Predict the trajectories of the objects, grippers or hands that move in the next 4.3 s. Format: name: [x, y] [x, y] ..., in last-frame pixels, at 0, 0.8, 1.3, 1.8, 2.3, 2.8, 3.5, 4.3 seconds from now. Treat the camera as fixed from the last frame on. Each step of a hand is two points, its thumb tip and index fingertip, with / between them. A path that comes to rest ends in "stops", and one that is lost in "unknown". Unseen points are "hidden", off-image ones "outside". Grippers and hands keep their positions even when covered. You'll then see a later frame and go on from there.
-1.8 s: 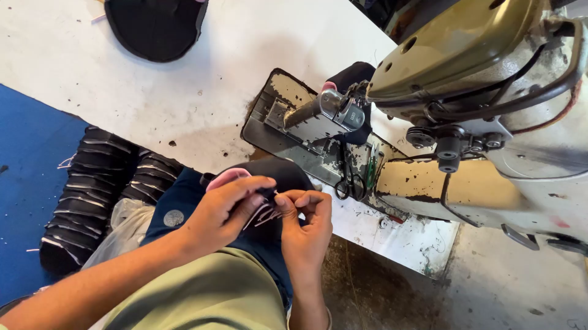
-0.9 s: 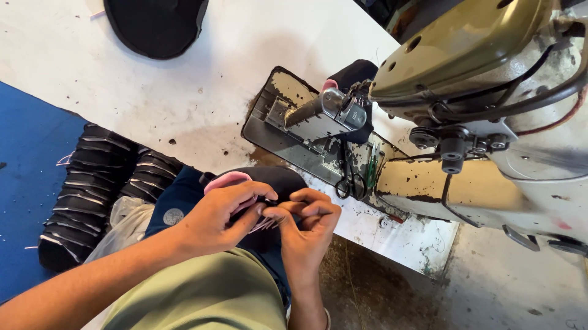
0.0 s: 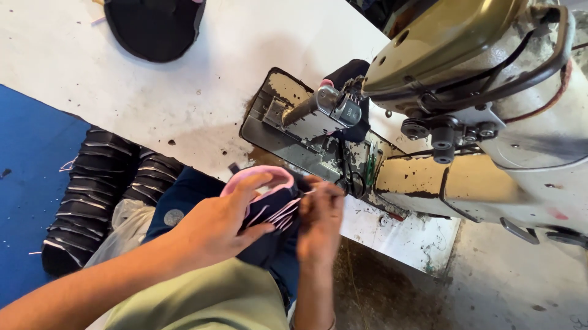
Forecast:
black shoe upper with pink laces: [272, 213] [264, 236] [273, 242] [313, 177] [320, 149] [321, 150] [325, 150] [327, 147]
left hand: [271, 227]/[273, 178] [264, 204]/[275, 188] [286, 218]/[295, 199] [317, 139]/[322, 111] [330, 91]/[334, 79] [331, 98]/[332, 86] [331, 95]/[334, 88] [335, 94]/[336, 88]
right hand: [318, 189]/[318, 187] [287, 210]/[288, 198] [300, 213]/[302, 184] [334, 145]/[347, 149] [352, 99]/[343, 96] [416, 145]/[444, 145] [445, 199]/[470, 210] [463, 202]/[485, 213]

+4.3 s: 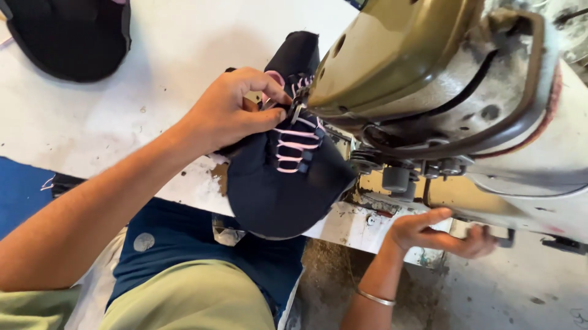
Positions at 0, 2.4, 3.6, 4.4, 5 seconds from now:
black shoe upper with pink laces: [287, 170] [298, 155] [299, 63] stops
black scissors: [329, 172] [329, 172] [329, 172] [315, 167] [310, 184]
left hand: [279, 116]/[282, 106] [276, 134]/[261, 86] [251, 155]/[246, 140] [304, 109]/[294, 98] [286, 121]/[283, 116]
right hand: [453, 213]/[479, 225] outside outside [313, 187]/[329, 183] [337, 228]/[303, 240]

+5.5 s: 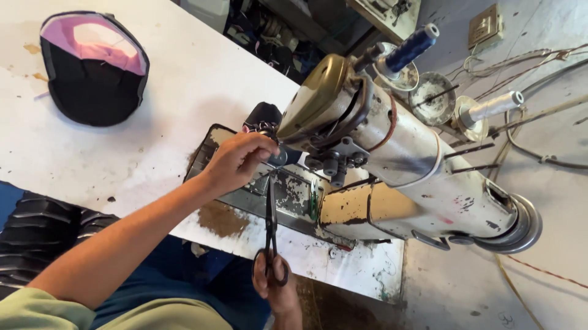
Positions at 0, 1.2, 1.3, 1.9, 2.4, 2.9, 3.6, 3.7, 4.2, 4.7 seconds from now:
black scissors: [271, 234] [256, 239] [256, 237] [297, 204] [289, 198] [280, 190] stops
left hand: [263, 153]/[271, 152] [256, 193]/[251, 194] [253, 193]/[248, 191] [236, 190]/[240, 193] [263, 167]/[262, 166] [256, 128]/[255, 113] [255, 128]/[253, 115] [255, 129]/[253, 115] [260, 136]/[261, 126] [242, 138]/[243, 136]
right hand: [283, 256]/[262, 266] [257, 272]/[263, 265] [260, 272]/[264, 266] [291, 222]/[302, 218] [273, 171]/[275, 165] [283, 143]/[284, 140] [280, 142]/[280, 138] [280, 142]/[280, 140] [280, 144]/[279, 143] [288, 157]/[288, 162]

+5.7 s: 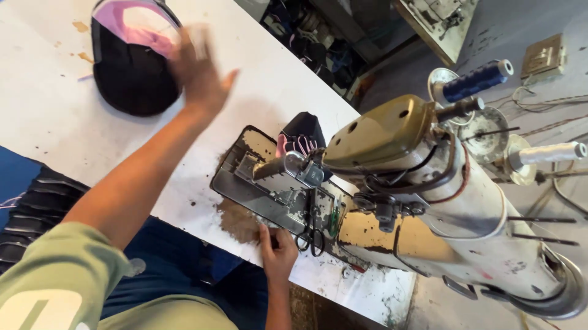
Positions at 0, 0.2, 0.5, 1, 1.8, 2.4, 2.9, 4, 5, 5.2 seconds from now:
black shoe upper with pink laces: [136, 59] [115, 67] [167, 174] [197, 223] [228, 252] [246, 254] [239, 245] [246, 254] [231, 254] [234, 252]
left hand: [237, 72]/[206, 29] [153, 104]/[139, 77] [152, 185]/[173, 182] [199, 209]/[196, 170] [198, 286]/[222, 238] [223, 275]/[233, 221] [225, 274]/[230, 226] [219, 273]/[240, 234] [224, 264]/[231, 242] [218, 276]/[234, 231]
right hand: [263, 226]/[266, 232] [261, 225]/[265, 233] [264, 224]/[267, 234] [259, 227]/[260, 223] [337, 235]/[332, 231] [260, 278]/[257, 270] [241, 270]/[245, 263] [275, 247]/[272, 245] [241, 249]/[249, 234] [254, 242]/[256, 237]

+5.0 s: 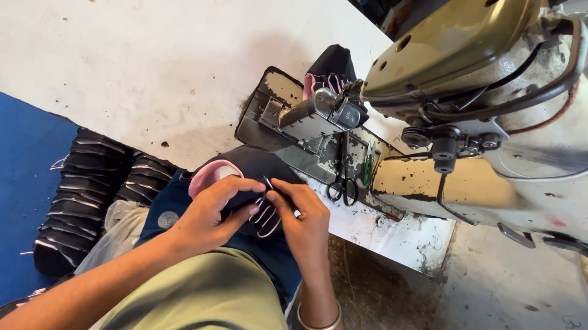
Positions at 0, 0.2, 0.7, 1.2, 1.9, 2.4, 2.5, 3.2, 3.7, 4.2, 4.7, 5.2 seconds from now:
black shoe upper with pink laces: [257, 194] [261, 192] [267, 202] [265, 193] [265, 192] [265, 195] [264, 195] [265, 211] [261, 203] [260, 201] [255, 206] [252, 228]
left hand: [254, 212]/[259, 189] [250, 224]/[262, 176] [253, 217]/[259, 202] [249, 227]/[264, 184] [250, 229]/[264, 191] [246, 218]/[265, 192] [246, 218]/[264, 194] [246, 222]/[260, 172] [266, 207]/[267, 179] [260, 214]/[267, 188] [261, 212]/[264, 201] [264, 211]/[267, 203]
right hand: [271, 195]/[278, 180] [284, 188]/[286, 182] [394, 201]/[377, 197] [270, 225]/[272, 215] [263, 227]/[266, 217] [263, 229]/[261, 217] [254, 232]/[258, 217] [352, 181]/[345, 186] [287, 193]/[285, 190] [275, 201]/[277, 195] [276, 206]/[293, 203] [266, 214]/[270, 205]

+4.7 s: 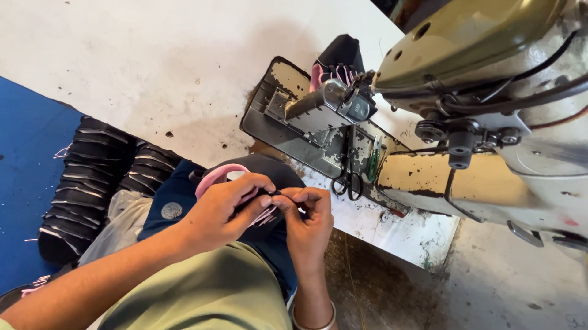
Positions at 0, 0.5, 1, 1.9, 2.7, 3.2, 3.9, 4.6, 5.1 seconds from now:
black shoe upper with pink laces: [259, 197] [256, 219] [275, 240] outside [318, 204] [325, 145] [321, 146] [332, 139] [333, 140]
left hand: [266, 203]/[269, 192] [268, 202]/[272, 194] [270, 230]/[294, 205] outside/[275, 312] [322, 168]/[324, 140] [332, 94]/[332, 80] [329, 91]/[328, 83] [333, 89]/[334, 85] [335, 89]/[336, 87]
right hand: [280, 198]/[298, 196] [270, 205]/[275, 197] [319, 218]/[319, 212] [289, 321]/[292, 309] [335, 173]/[346, 175] [347, 110]/[352, 92] [389, 125]/[404, 118] [476, 198]/[503, 214] [472, 200]/[474, 211]

